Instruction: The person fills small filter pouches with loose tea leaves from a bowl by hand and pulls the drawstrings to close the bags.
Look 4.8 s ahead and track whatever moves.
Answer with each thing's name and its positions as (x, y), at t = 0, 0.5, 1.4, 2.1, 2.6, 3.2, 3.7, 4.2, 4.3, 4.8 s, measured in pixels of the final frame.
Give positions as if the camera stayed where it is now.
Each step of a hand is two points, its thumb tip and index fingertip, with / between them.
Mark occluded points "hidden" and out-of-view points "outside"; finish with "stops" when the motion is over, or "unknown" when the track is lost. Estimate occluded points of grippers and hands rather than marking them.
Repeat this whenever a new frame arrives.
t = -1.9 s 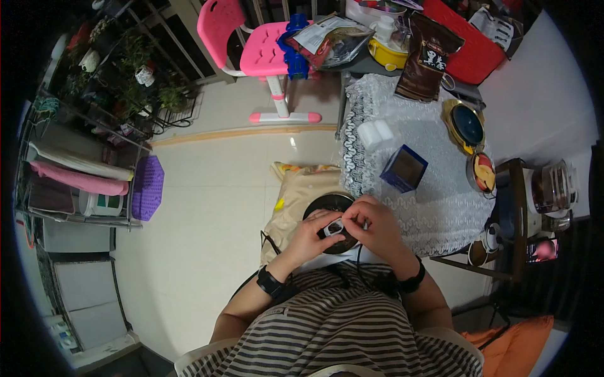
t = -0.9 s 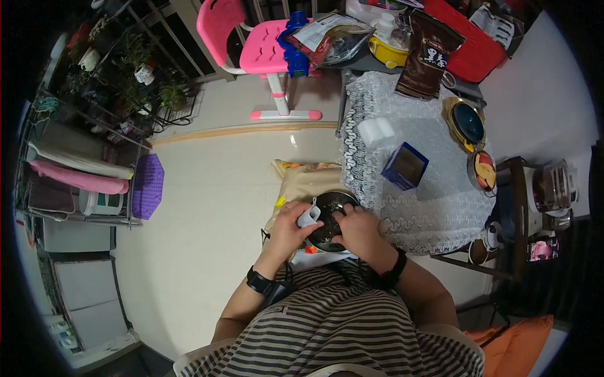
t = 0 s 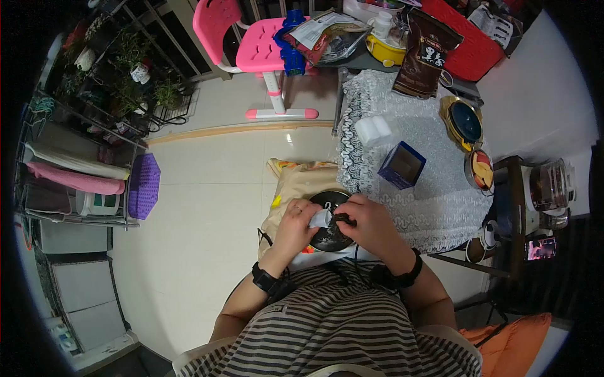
white drawstring filter pouch: (320, 219) (322, 222) (324, 222) (325, 224) (324, 221) (324, 220) (324, 218) (293, 207) (291, 207) (303, 210)
left hand: (316, 229)/(320, 209) (320, 231)/(324, 211) (331, 229)/(329, 213) (338, 232)/(340, 214) (330, 229)/(331, 211) (331, 227)/(333, 207) (333, 227)/(334, 208) (301, 214)/(297, 199) (299, 214)/(295, 200) (307, 216)/(306, 200)
right hand: (340, 223)/(339, 212) (336, 225)/(337, 210) (339, 231)/(334, 221) (333, 234)/(329, 224) (332, 234)/(336, 231) (338, 229)/(332, 223) (332, 231)/(331, 217) (330, 229)/(327, 211) (324, 229)/(320, 210) (331, 224)/(326, 214)

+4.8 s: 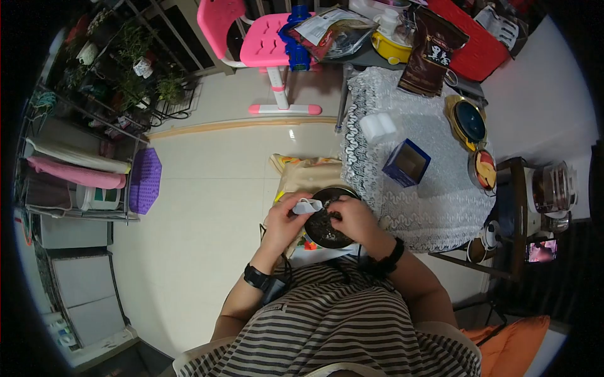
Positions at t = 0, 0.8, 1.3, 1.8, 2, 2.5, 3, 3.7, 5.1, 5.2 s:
white drawstring filter pouch: (307, 206) (323, 211) (325, 215) (325, 216) (326, 217) (330, 217) (332, 218) (325, 219) (309, 207) (312, 209)
left hand: (311, 213)/(310, 196) (326, 220)/(327, 200) (333, 221)/(332, 204) (336, 225)/(336, 207) (338, 225)/(339, 209) (340, 225)/(339, 206) (346, 230)/(348, 207) (338, 223)/(339, 205) (318, 212)/(316, 197) (320, 214)/(319, 198)
right hand: (334, 221)/(330, 211) (343, 215)/(342, 204) (343, 219)/(341, 207) (345, 227)/(343, 211) (344, 230)/(339, 215) (350, 219)/(352, 212) (351, 220)/(353, 214) (343, 227)/(338, 214) (337, 222)/(332, 212) (343, 222)/(339, 211)

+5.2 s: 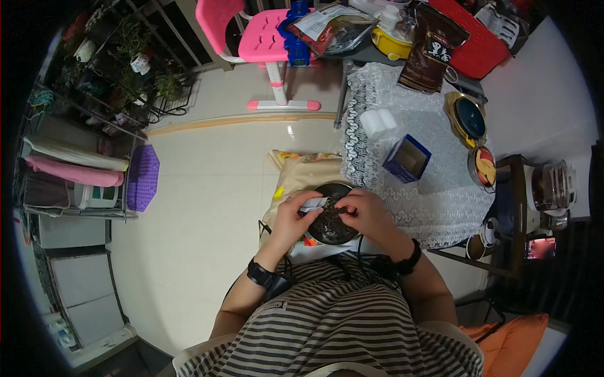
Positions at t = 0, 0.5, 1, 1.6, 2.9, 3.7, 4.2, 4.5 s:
white drawstring filter pouch: (312, 205) (324, 211) (327, 212) (331, 214) (308, 203) (322, 210) (326, 214) (327, 216)
left hand: (321, 210)/(319, 194) (334, 217)/(332, 201) (336, 219)/(336, 204) (331, 221)/(335, 203) (320, 210)/(318, 193) (332, 217)/(332, 200) (335, 223)/(337, 205) (335, 223)/(337, 205)

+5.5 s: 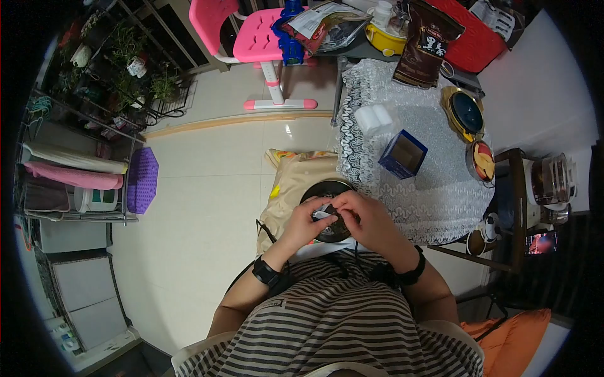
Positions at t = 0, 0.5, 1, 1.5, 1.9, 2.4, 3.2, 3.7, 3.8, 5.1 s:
white drawstring filter pouch: (322, 213) (320, 214) (322, 216) (323, 213) (323, 215) (325, 216) (310, 204) (304, 203) (304, 203) (322, 212)
left hand: (335, 219)/(332, 201) (336, 221)/(335, 204) (338, 223)/(336, 205) (335, 221)/(334, 204) (336, 222)/(335, 204) (340, 224)/(340, 203) (319, 214)/(319, 195) (314, 211)/(313, 195) (314, 211)/(314, 195) (331, 219)/(332, 200)

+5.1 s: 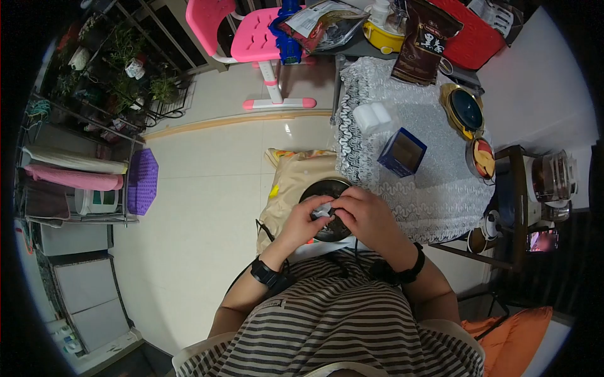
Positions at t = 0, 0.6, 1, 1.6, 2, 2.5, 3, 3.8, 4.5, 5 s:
white drawstring filter pouch: (321, 211) (322, 212) (324, 214) (325, 215) (315, 205) (301, 201) (317, 207) (324, 215) (327, 218) (324, 214)
left hand: (331, 218)/(331, 199) (333, 217)/(332, 198) (334, 220)/(334, 201) (336, 220)/(336, 194) (326, 218)/(326, 194) (304, 212)/(309, 188) (317, 218)/(325, 196) (328, 224)/(336, 203) (327, 223)/(337, 204) (331, 221)/(336, 194)
right hand: (340, 213)/(336, 205) (339, 214)/(342, 209) (340, 216)/(339, 208) (342, 221)/(343, 213) (345, 203)/(344, 194) (328, 218)/(326, 208) (341, 212)/(340, 203) (339, 216)/(337, 205) (346, 220)/(339, 209) (340, 218)/(340, 209)

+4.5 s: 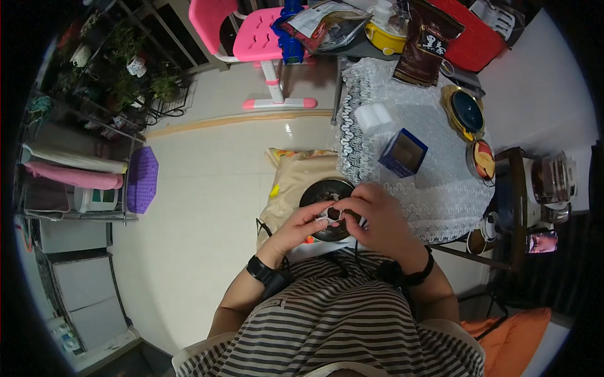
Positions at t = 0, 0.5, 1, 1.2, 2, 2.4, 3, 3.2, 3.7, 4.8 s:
white drawstring filter pouch: (328, 217) (325, 213) (327, 210) (327, 210) (299, 197) (301, 200) (316, 205) (318, 206) (323, 207) (328, 214)
left hand: (328, 222)/(338, 204) (332, 221)/(337, 194) (322, 210)/(331, 201) (321, 209)/(333, 202) (301, 215)/(300, 178) (305, 216)/(302, 182) (322, 220)/(320, 189) (324, 222)/(323, 191) (327, 222)/(327, 194) (335, 229)/(336, 196)
right hand: (347, 219)/(341, 208) (342, 217)/(341, 208) (341, 222)/(342, 204) (341, 220)/(342, 208) (323, 217)/(319, 206) (330, 214)/(328, 205) (342, 207)/(340, 199) (342, 206)/(342, 197) (340, 208)/(341, 198) (342, 215)/(345, 208)

